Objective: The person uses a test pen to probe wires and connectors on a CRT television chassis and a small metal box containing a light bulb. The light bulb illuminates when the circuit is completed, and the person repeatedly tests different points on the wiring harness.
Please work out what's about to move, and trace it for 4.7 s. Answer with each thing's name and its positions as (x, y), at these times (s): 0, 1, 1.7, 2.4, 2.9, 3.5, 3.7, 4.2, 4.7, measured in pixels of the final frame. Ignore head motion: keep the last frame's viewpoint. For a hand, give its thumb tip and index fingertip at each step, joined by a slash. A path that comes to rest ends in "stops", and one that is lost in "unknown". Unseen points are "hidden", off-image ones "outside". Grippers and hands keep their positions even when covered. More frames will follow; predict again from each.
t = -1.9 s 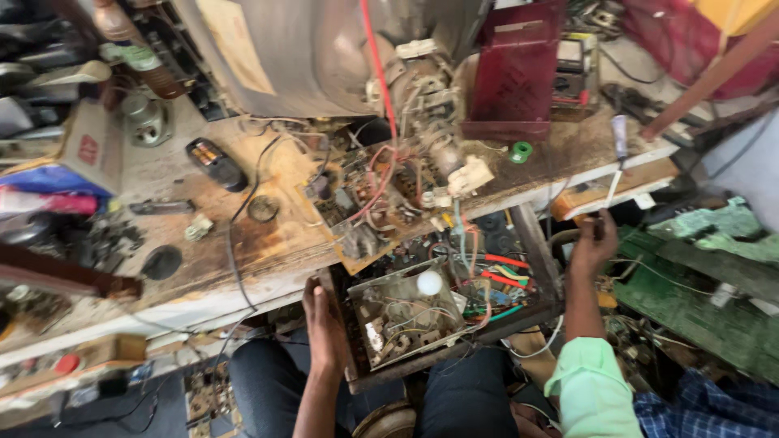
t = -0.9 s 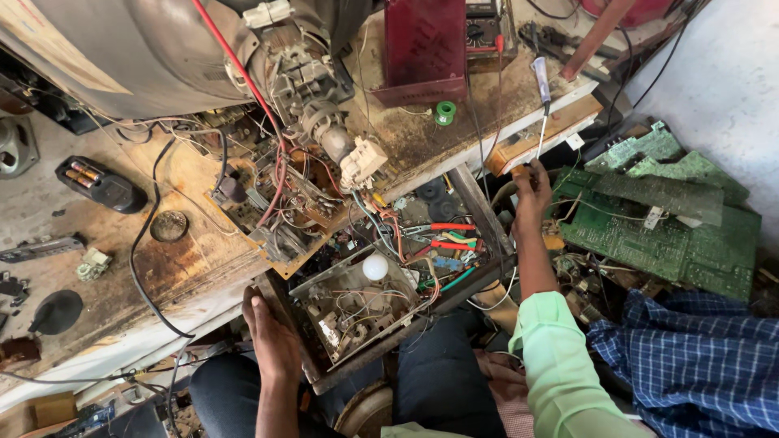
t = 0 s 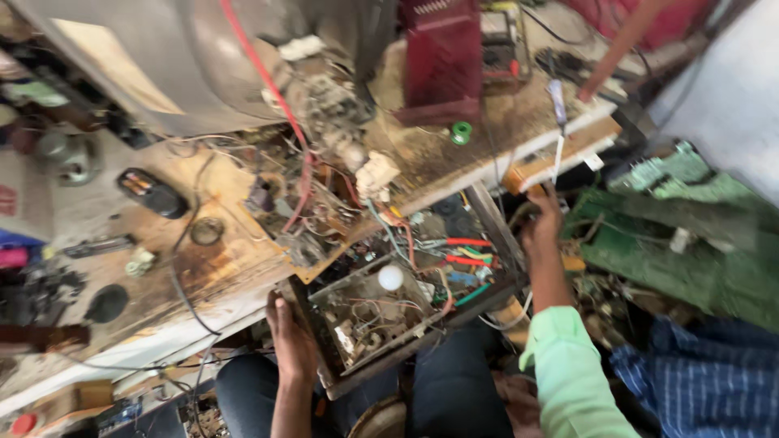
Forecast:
right hand: (534, 196)/(541, 177) (550, 191)/(547, 193) (549, 193)/(542, 202) stops

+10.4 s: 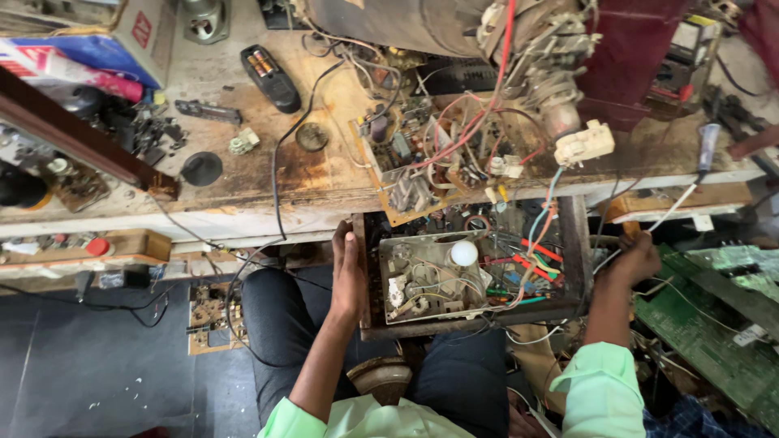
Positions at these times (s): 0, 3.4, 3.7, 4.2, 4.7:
left hand: (348, 237)/(343, 222) (362, 222)/(360, 211) (354, 235)/(349, 213) (337, 237)/(332, 220) (338, 239)/(334, 224)
right hand: (647, 231)/(635, 231) (440, 179)/(437, 176) (554, 194)/(551, 188) (637, 228)/(623, 225) (631, 240)/(618, 240)

